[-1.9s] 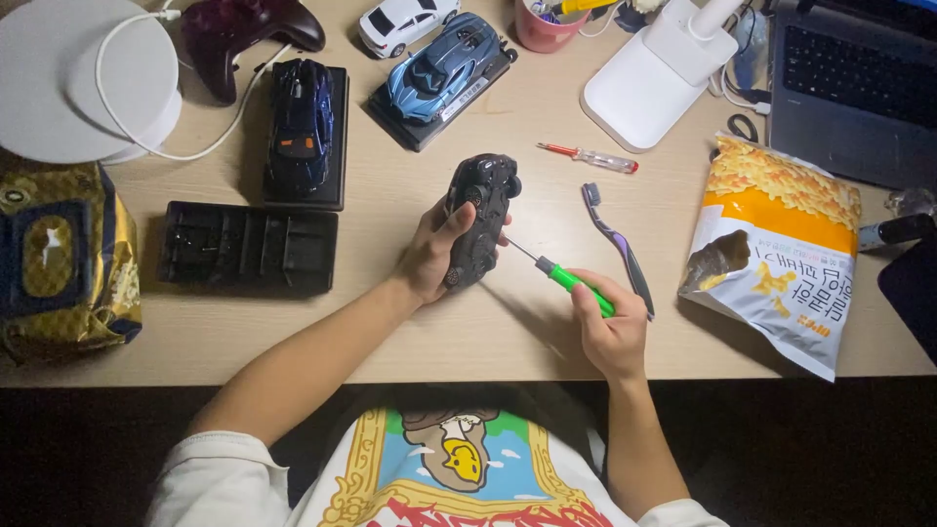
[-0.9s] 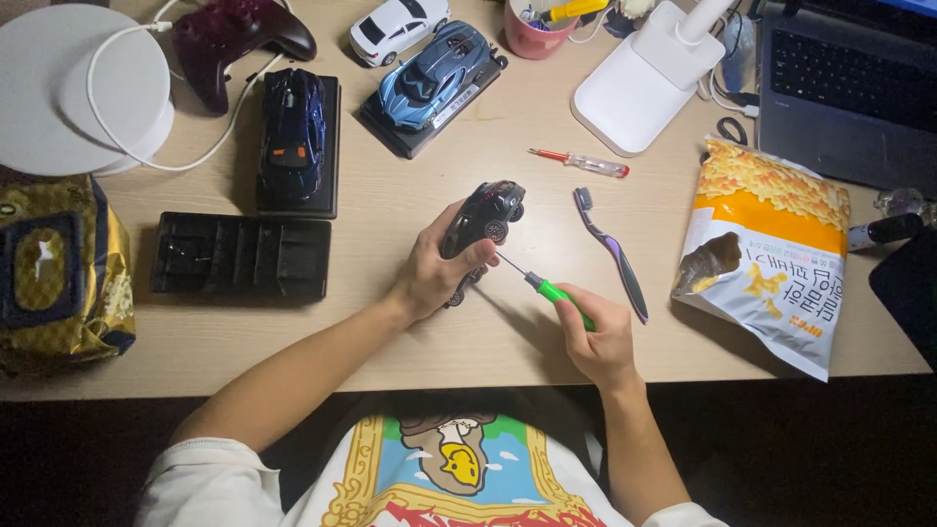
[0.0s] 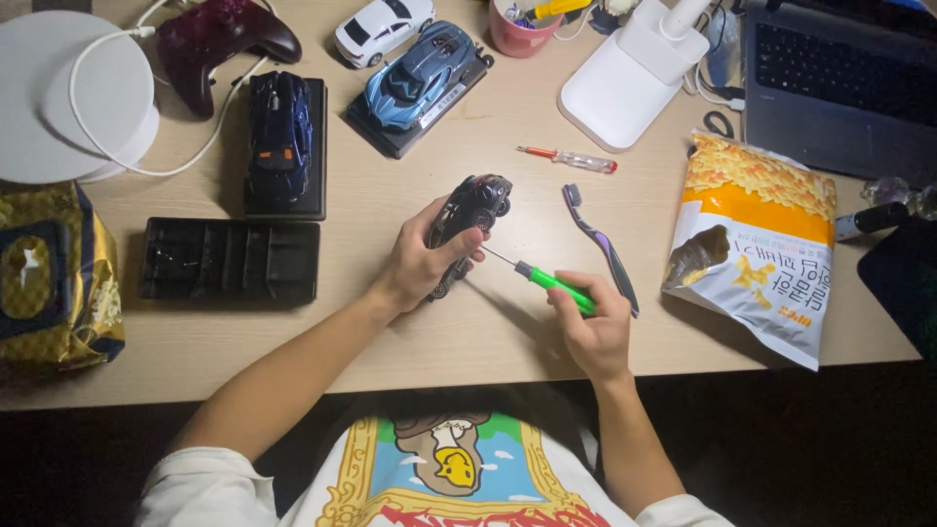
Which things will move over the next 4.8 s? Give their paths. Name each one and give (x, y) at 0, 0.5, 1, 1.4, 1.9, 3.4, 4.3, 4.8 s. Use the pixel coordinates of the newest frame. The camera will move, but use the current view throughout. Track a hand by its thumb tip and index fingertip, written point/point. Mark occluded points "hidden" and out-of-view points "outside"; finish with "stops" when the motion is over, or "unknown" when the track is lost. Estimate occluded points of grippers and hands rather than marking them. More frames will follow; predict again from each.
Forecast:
left hand: (487, 230)/(481, 209) (473, 210)/(475, 207) (474, 210)/(474, 205) (471, 209)/(473, 206) (481, 218)/(478, 207) (480, 216)/(476, 202) (483, 218)/(479, 205) (483, 223)/(480, 207)
right hand: (555, 289)/(558, 275) (551, 292)/(562, 264) (577, 282)/(583, 246) (554, 293)/(597, 247) (579, 278)/(562, 274) (597, 270)/(585, 240) (586, 282)/(596, 241) (597, 273)/(579, 253)

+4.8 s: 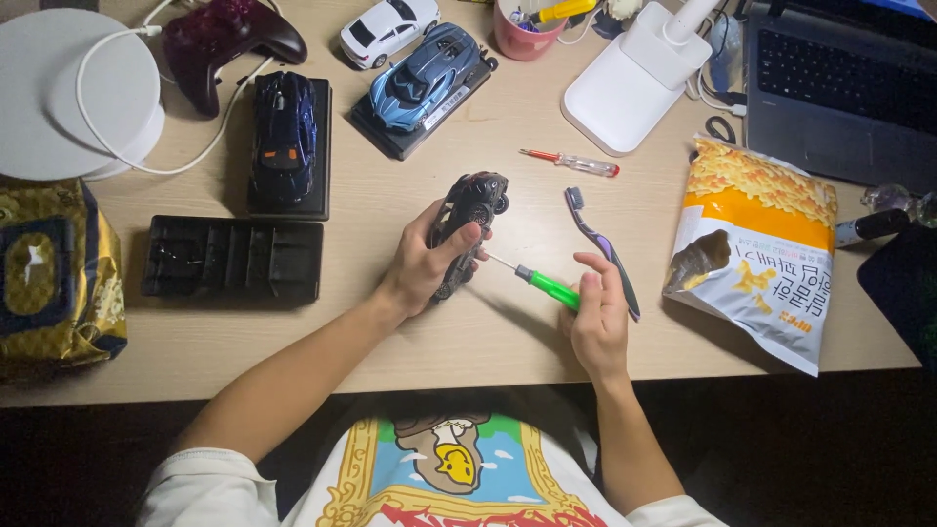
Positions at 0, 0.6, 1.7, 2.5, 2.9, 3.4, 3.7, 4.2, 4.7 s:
green-handled screwdriver: (542, 283) (547, 262) (540, 267) stops
left hand: (483, 224)/(480, 209) (461, 196)/(467, 208) (467, 197)/(470, 206) (475, 212)/(474, 203) (479, 217)/(477, 206) (475, 210)/(476, 206) (475, 213)/(475, 207) (477, 215)/(476, 208) (470, 211)/(471, 207)
right hand: (596, 275)/(578, 255) (581, 277)/(562, 271) (572, 279)/(561, 270) (575, 282)/(580, 252) (585, 276)/(569, 254) (568, 285)/(588, 245) (557, 289)/(599, 243) (594, 275)/(578, 250) (560, 289)/(601, 240)

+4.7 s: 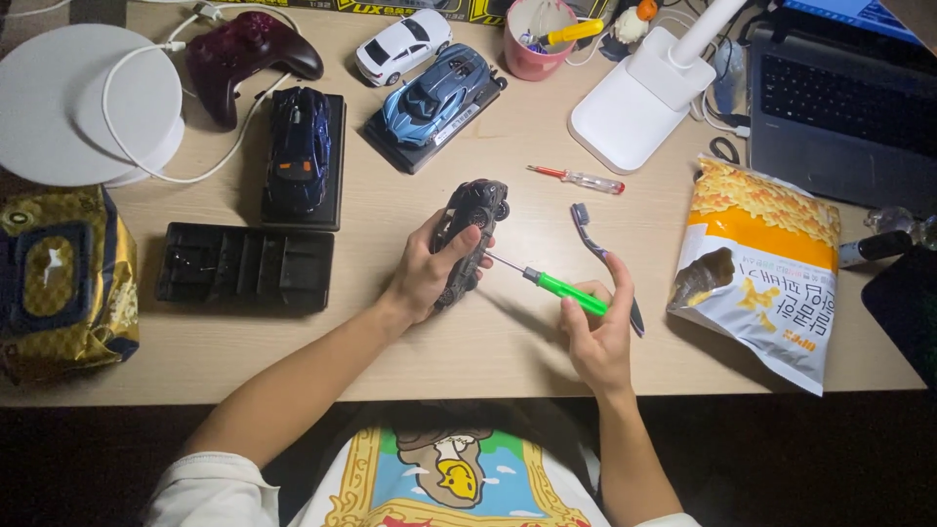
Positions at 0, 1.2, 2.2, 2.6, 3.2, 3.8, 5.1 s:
black toy car: (467, 237) (466, 235) (455, 221) (454, 222) (438, 210) stops
green-handled screwdriver: (550, 284) (505, 252) (521, 224) (523, 193) (578, 202) (511, 233) (513, 240)
left hand: (481, 223)/(482, 219) (480, 215)/(477, 225) (463, 190)/(468, 213) (463, 190)/(469, 213) (413, 173)/(463, 196) (426, 186)/(468, 202) (439, 187)/(447, 204)
right hand: (568, 301)/(609, 255) (485, 254)/(487, 244) (526, 234)/(525, 219) (531, 201)/(534, 194) (574, 201)/(575, 191) (517, 230)/(513, 226) (534, 228)/(542, 270)

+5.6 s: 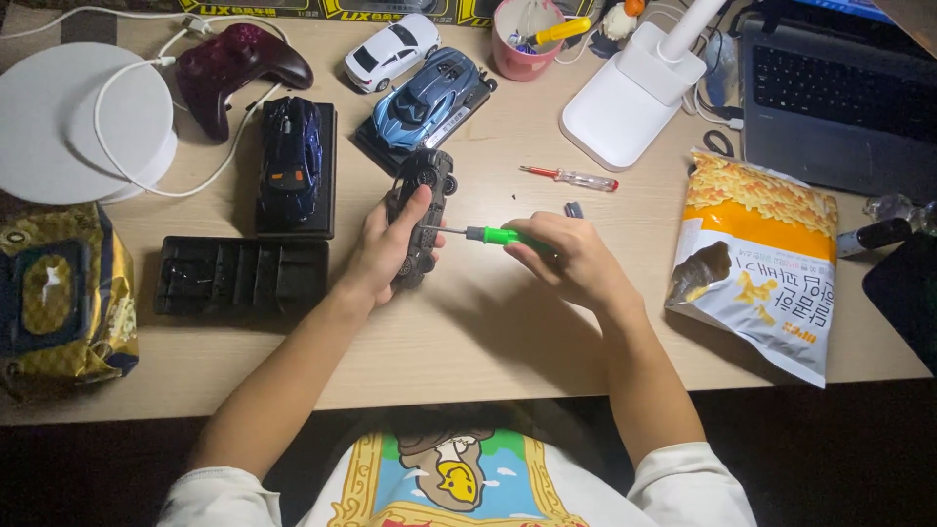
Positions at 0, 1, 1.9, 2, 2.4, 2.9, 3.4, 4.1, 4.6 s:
left hand: (429, 186)/(431, 209) (418, 179)/(415, 193) stops
right hand: (511, 238)/(502, 227) (529, 209)/(509, 250) (526, 218)/(513, 203) (530, 210)/(518, 194) (508, 232)/(528, 175) (526, 215)/(521, 179) (530, 220)/(524, 178) (531, 215)/(530, 182) (537, 214)/(534, 185)

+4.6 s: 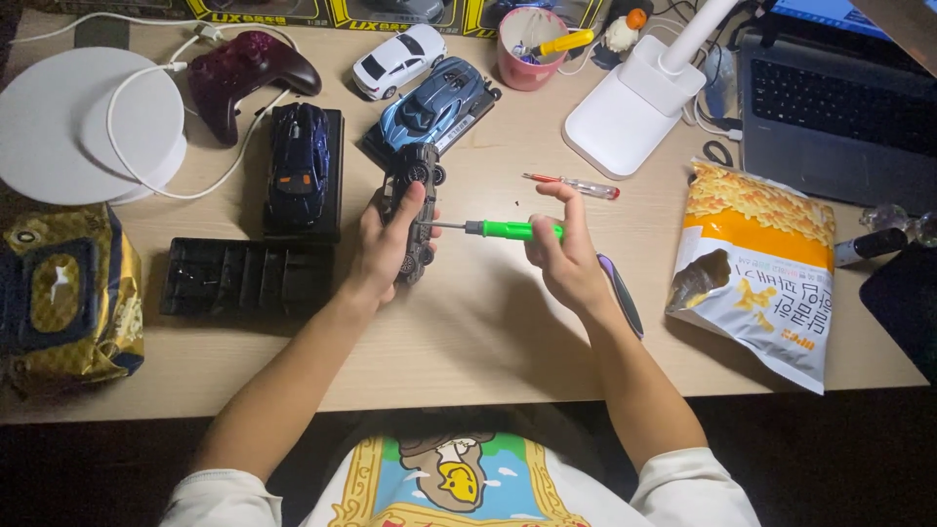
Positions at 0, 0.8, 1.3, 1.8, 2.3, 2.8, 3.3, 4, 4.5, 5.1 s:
black toy car: (411, 212) (410, 212) (411, 212) (414, 213) (411, 213) (412, 212) (413, 210) (418, 214) (426, 223) (454, 243)
green-handled screwdriver: (498, 228) (497, 230) (498, 231) (501, 228) (498, 230) (498, 233) (497, 230) (503, 228) (555, 257) (482, 263)
left hand: (422, 181)/(422, 196) (420, 182)/(418, 195) (419, 182)/(419, 196) (423, 182)/(423, 197) (419, 181)/(421, 198) (419, 182)/(421, 198) (418, 180)/(421, 196) (426, 184)/(427, 200) (432, 189)/(440, 209) (465, 221)/(461, 238)
right hand: (542, 219)/(539, 190) (516, 238)/(540, 191) (525, 226)/(538, 191) (527, 229)/(545, 188) (526, 232)/(537, 193) (529, 225)/(531, 187) (541, 222)/(531, 190) (531, 222)/(540, 193) (545, 224)/(536, 228) (464, 261)/(464, 254)

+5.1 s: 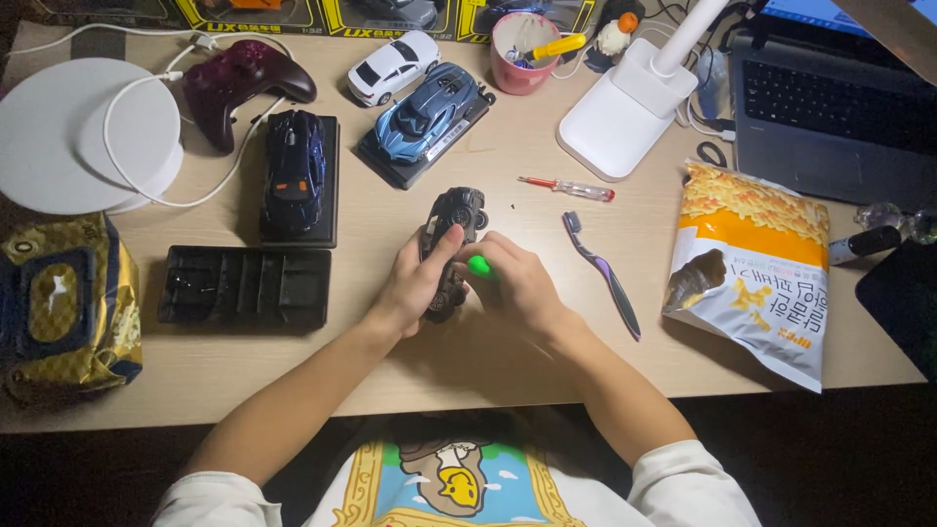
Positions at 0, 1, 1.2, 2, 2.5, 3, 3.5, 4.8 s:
black toy car: (451, 247) (430, 233) (436, 233) (416, 222) (411, 219) (416, 221) (431, 219) (433, 218)
green-handled screwdriver: (479, 266) (547, 216) (524, 215) (514, 287) (502, 292) (499, 292) (495, 294) (479, 317)
left hand: (461, 225)/(458, 242) (427, 197)/(445, 218) (428, 199)/(452, 221) (386, 191)/(439, 206) (382, 190)/(433, 203) (392, 189)/(436, 202) (420, 200)/(434, 202) (456, 244)/(440, 213)
right hand: (461, 265)/(460, 258) (541, 226)/(547, 224) (522, 222)/(531, 217) (523, 277)/(515, 280) (505, 285)/(498, 290) (503, 286)/(496, 289) (500, 302)/(497, 288) (482, 325)/(484, 312)

